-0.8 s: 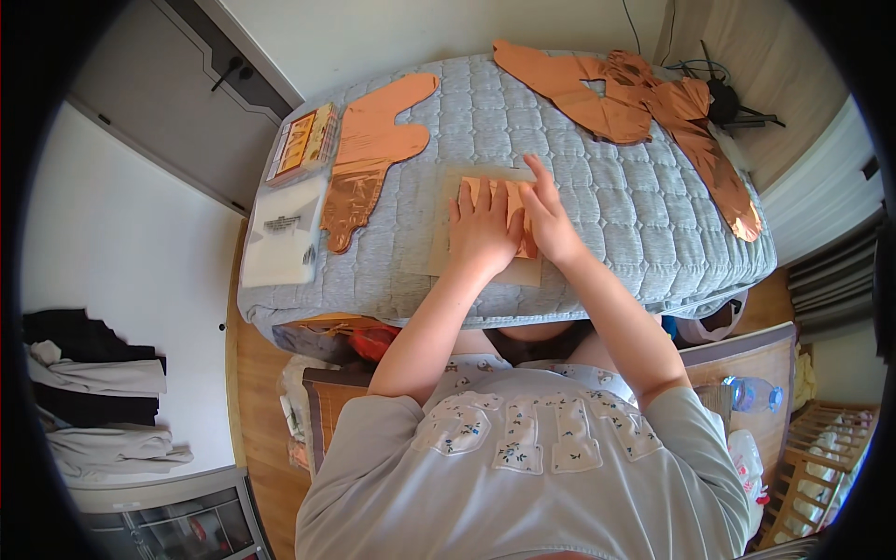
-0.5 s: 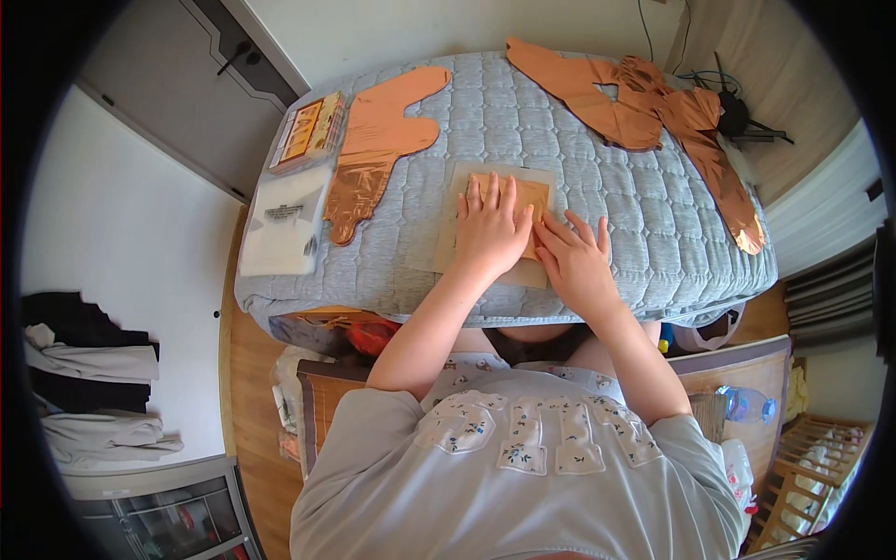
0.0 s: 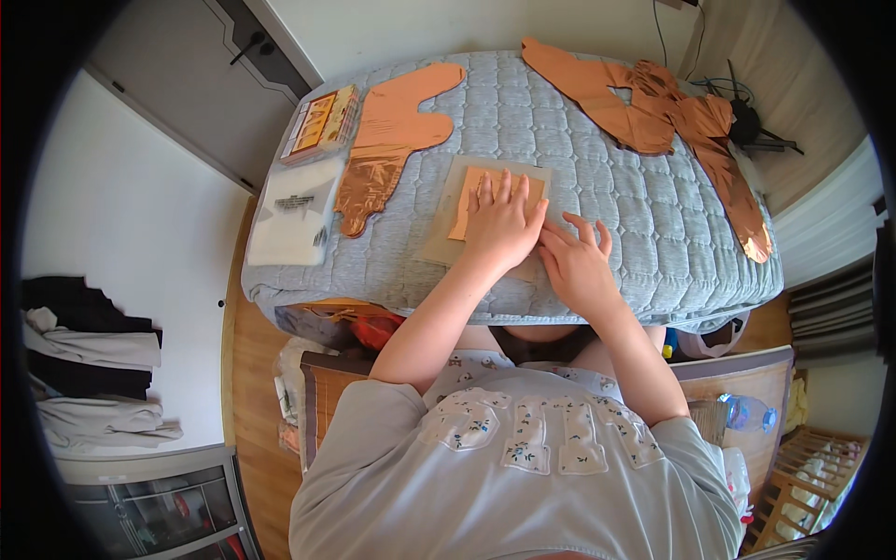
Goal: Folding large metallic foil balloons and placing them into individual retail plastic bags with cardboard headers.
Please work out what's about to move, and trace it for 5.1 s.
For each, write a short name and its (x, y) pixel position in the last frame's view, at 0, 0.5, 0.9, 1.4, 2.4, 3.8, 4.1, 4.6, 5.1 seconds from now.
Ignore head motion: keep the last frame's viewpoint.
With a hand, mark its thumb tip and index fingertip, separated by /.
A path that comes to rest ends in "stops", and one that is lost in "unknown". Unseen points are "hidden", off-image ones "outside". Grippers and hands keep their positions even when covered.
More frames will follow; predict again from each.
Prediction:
clear retail bag with folded copper foil balloon and card: (496, 210) (481, 206) (481, 211) (531, 204) (533, 211) (532, 216) stops
left hand: (543, 204)/(520, 176) (539, 209)/(519, 178) (534, 244)/(531, 195) (556, 271)/(577, 226) (560, 239)/(577, 199) (478, 139)/(502, 113) (519, 157)/(526, 132) (542, 191)/(550, 159) (546, 218)/(551, 181)
right hand: (544, 251)/(538, 234) (532, 252)/(524, 236) (628, 229)/(623, 217) (752, 193)/(757, 199) (604, 238)/(613, 237) (527, 299)/(540, 251) (527, 298)/(536, 253) stops

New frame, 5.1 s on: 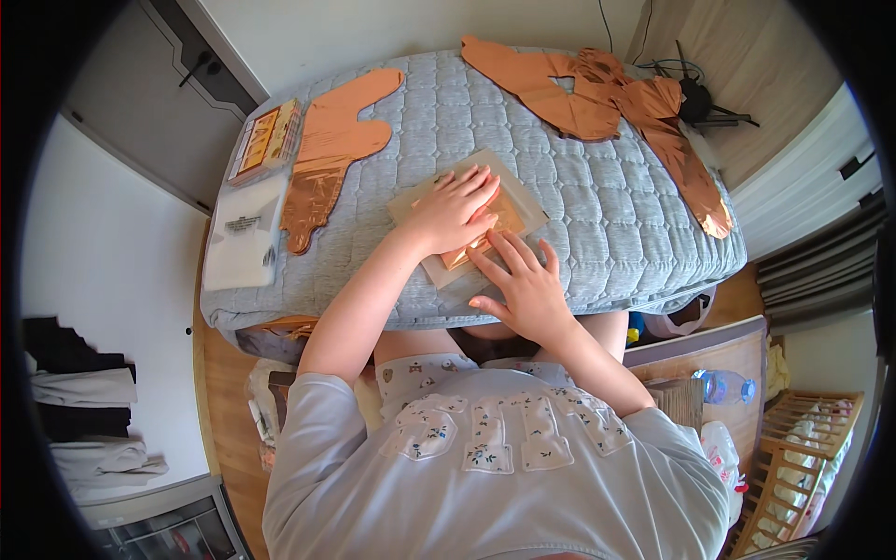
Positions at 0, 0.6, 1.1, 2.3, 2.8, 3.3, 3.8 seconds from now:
clear retail bag with folded copper foil balloon and card: (473, 218) (470, 219) (469, 219) (471, 266) (476, 284) stops
left hand: (490, 215)/(492, 177) (491, 220)/(490, 176) (499, 236)/(495, 177) (474, 297)/(490, 222) (450, 362)/(449, 336) (438, 345)/(438, 332) (423, 335)/(421, 314)
right hand: (472, 301)/(475, 252) (505, 289)/(500, 250) (508, 278)/(507, 269) (544, 308)/(541, 297) (544, 328)/(543, 318) (547, 320)/(550, 317) (546, 317)/(553, 301)

